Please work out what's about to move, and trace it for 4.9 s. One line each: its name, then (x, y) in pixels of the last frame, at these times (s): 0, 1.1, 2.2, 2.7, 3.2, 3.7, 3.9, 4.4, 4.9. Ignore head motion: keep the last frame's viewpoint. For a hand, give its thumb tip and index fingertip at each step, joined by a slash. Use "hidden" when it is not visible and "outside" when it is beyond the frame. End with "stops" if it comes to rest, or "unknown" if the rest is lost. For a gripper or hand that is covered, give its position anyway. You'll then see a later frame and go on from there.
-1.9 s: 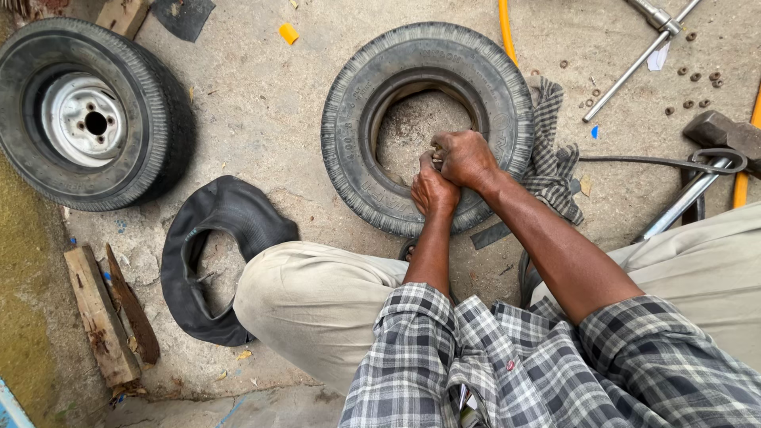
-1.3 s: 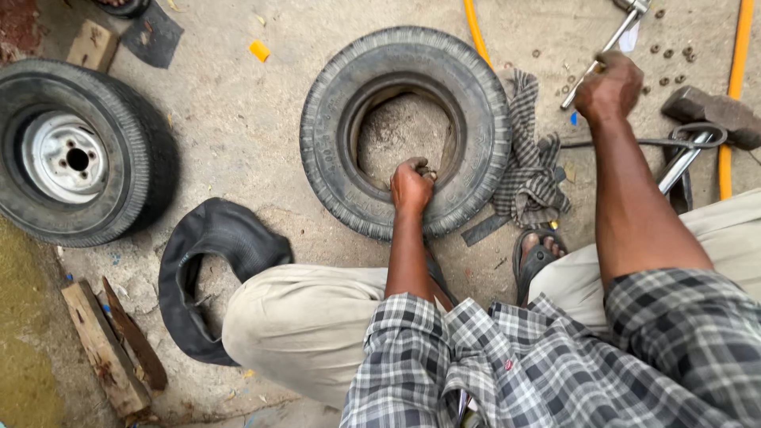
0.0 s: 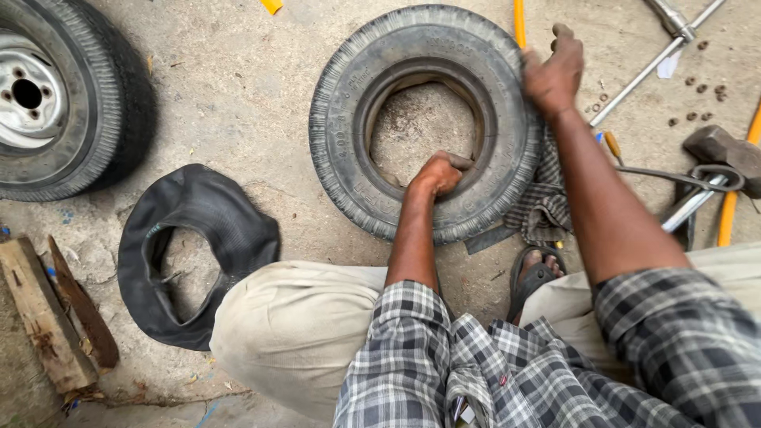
orange air hose with nozzle: (520, 26) outside (721, 130) (662, 96) (662, 113) (555, 100) (534, 96) (500, 122) (487, 151)
checkered rag: (541, 196) (652, 162) (574, 249) stops
left hand: (455, 181)/(472, 165) (602, 180)/(598, 109) (590, 172)/(592, 167) (455, 165)/(460, 149) (462, 173)/(461, 165) (456, 172)/(459, 153) (458, 185)/(447, 151) (481, 192)/(457, 159) (478, 195)/(463, 159)
right hand: (525, 49)/(562, 23) outside (659, 155)/(686, 98) (607, 131)/(636, 68) (597, 137)/(612, 116) (515, 130)/(529, 107) (498, 123)/(510, 103) (480, 133)/(483, 114) (468, 159)/(467, 145)

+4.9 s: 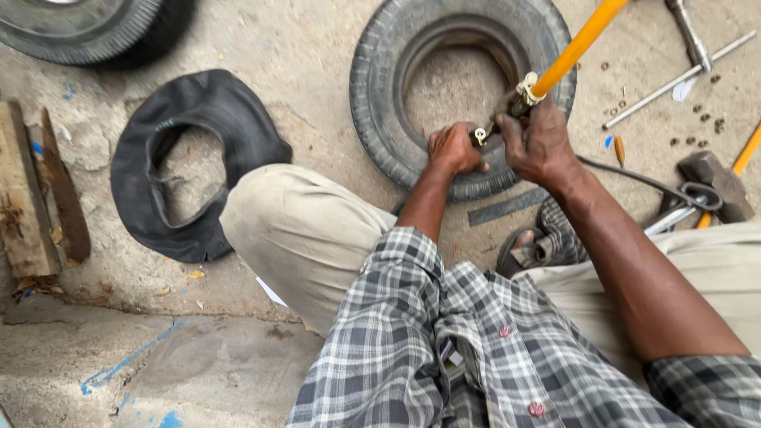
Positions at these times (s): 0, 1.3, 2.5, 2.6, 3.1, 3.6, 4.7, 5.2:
worn grey rimless tire: (461, 90) (461, 90) (458, 74) (458, 78) (460, 85) (493, 43) (569, 103) (590, 84)
orange air hose with nozzle: (541, 87) (519, 89) (666, 202) stops
dusty inner tube with valve stem: (478, 141) (474, 137) (491, 119) (493, 119) (487, 129) (527, 100) (565, 155) (551, 126)
left hand: (486, 166)/(480, 130) (484, 165)/(476, 135) (517, 92)/(509, 108) (520, 91)/(514, 98) (341, 16)/(330, 45) outside (617, 85)/outside (632, 62)/outside
right hand: (503, 111)/(508, 94) (492, 110)/(499, 88) (545, 87)/(566, 64) (546, 92)/(570, 68) (544, 70)/(583, 62) (621, 53)/(594, 66) unknown

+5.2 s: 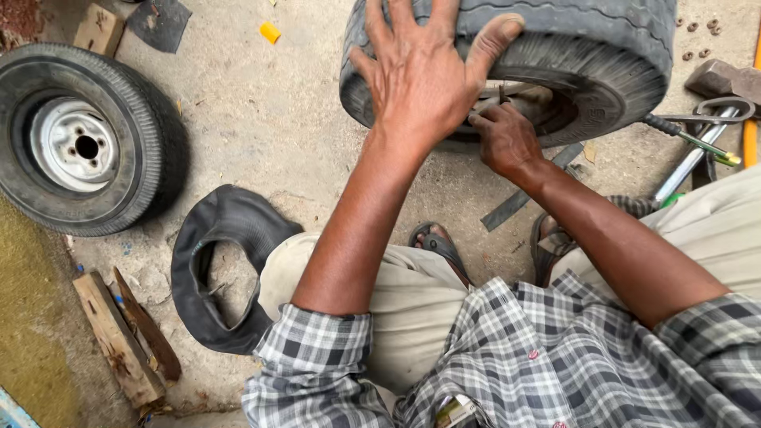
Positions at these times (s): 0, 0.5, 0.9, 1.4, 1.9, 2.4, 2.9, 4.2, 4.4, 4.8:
worn grey rimless tire: (511, 57) (517, 43) (538, 34) (544, 34) (538, 40) (543, 38) (534, 48) (545, 44) stops
dusty inner tube with valve stem: (514, 100) (532, 91) (538, 95) (544, 100) (528, 100) (531, 100) (528, 96) stops
left hand: (511, 38)/outside (528, 33)/outside (532, 33)/outside (535, 36)/outside (531, 34)/outside (533, 41)/outside (524, 35)/outside (506, 13)/outside stops
right hand: (486, 127)/(473, 116) (473, 107)/(466, 92) (468, 97)/(469, 91) (483, 101)/(479, 95) (463, 112)/(465, 100) (446, 112)/(460, 100) (476, 124)/(462, 107) (476, 119)/(454, 112) (479, 114)/(458, 112) (460, 121)/(447, 115)

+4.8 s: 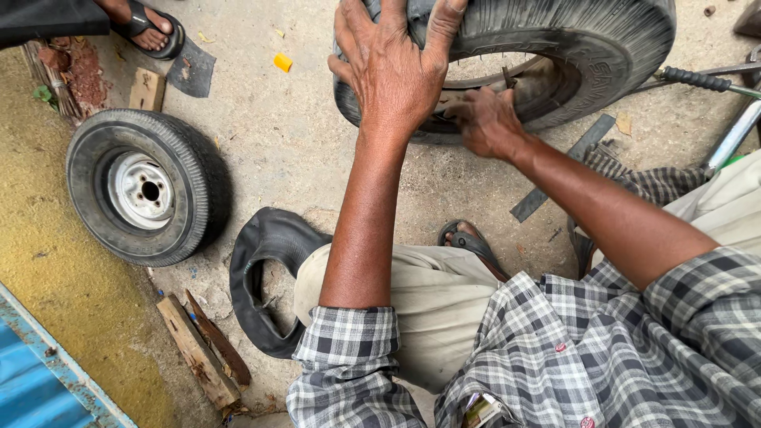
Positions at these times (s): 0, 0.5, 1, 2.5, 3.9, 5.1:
left hand: (459, 19)/outside (460, 21)/outside (461, 20)/outside (455, 17)/outside (447, 17)/outside (449, 4)/outside
right hand: (463, 121)/(450, 117) (461, 95)/(452, 91) (481, 96)/(456, 94) (471, 118)/(450, 111) (471, 110)/(464, 105) (463, 116)/(446, 103)

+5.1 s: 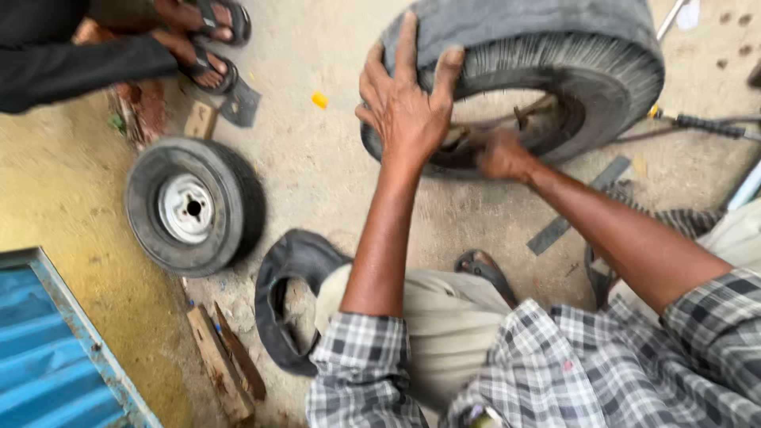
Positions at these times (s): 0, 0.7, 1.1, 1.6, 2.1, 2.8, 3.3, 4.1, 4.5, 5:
worn grey rimless tire: (514, 74) (514, 63) (515, 49) (519, 62) (503, 84) (495, 82) (522, 85) (462, 82) (463, 96) (465, 93)
dusty inner tube with valve stem: (529, 125) (532, 106) (530, 100) (522, 111) (525, 118) (525, 118) (531, 124) (429, 143) (419, 152) (427, 156)
left hand: (454, 49)/(407, 6) (455, 53)/(406, 16) (448, 44)/(397, 8) (452, 60)/(401, 17) (456, 75)/(408, 35) (469, 72)/(422, 35) (474, 75)/(416, 28) (373, 97)/(331, 49) (393, 101)/(348, 62) (399, 104)/(351, 60)
right hand: (475, 143)/(458, 131) (450, 128)/(446, 129) (449, 138)/(445, 131) (473, 160)/(453, 133) (490, 160)/(474, 132) (481, 178)/(462, 132) (485, 162)/(460, 132) (461, 162)/(434, 143) (448, 146)/(423, 142) (442, 135)/(430, 125)

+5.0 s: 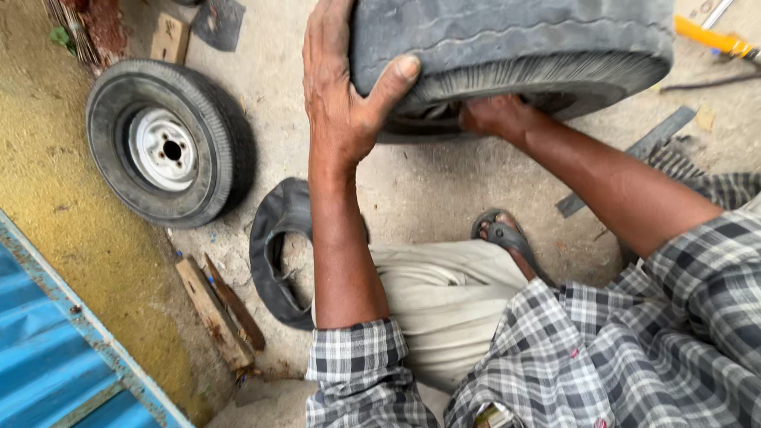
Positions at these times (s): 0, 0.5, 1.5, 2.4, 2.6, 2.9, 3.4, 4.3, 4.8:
worn grey rimless tire: (509, 53) (525, 37) (525, 42) (536, 42) (533, 48) (529, 46) (519, 44) (504, 38) (508, 40)
dusty inner tube with valve stem: (438, 113) (434, 97) (495, 78) (500, 78) (504, 87) (504, 86) (488, 87) (474, 90) (462, 87)
left hand: (417, 65)/outside (428, 54)/outside (423, 35)/outside (424, 24)/outside (424, 24)/outside (424, 27)/outside (410, 25)/outside (414, 23)/outside (438, 24)/outside
right hand: (457, 88)/(444, 75) (456, 82)/(442, 73) (440, 121)/(425, 110) (442, 92)/(436, 86) (444, 96)/(433, 84) (434, 103)/(425, 97) (427, 111)/(431, 105) (482, 132)/(448, 104) (451, 114)/(446, 101)

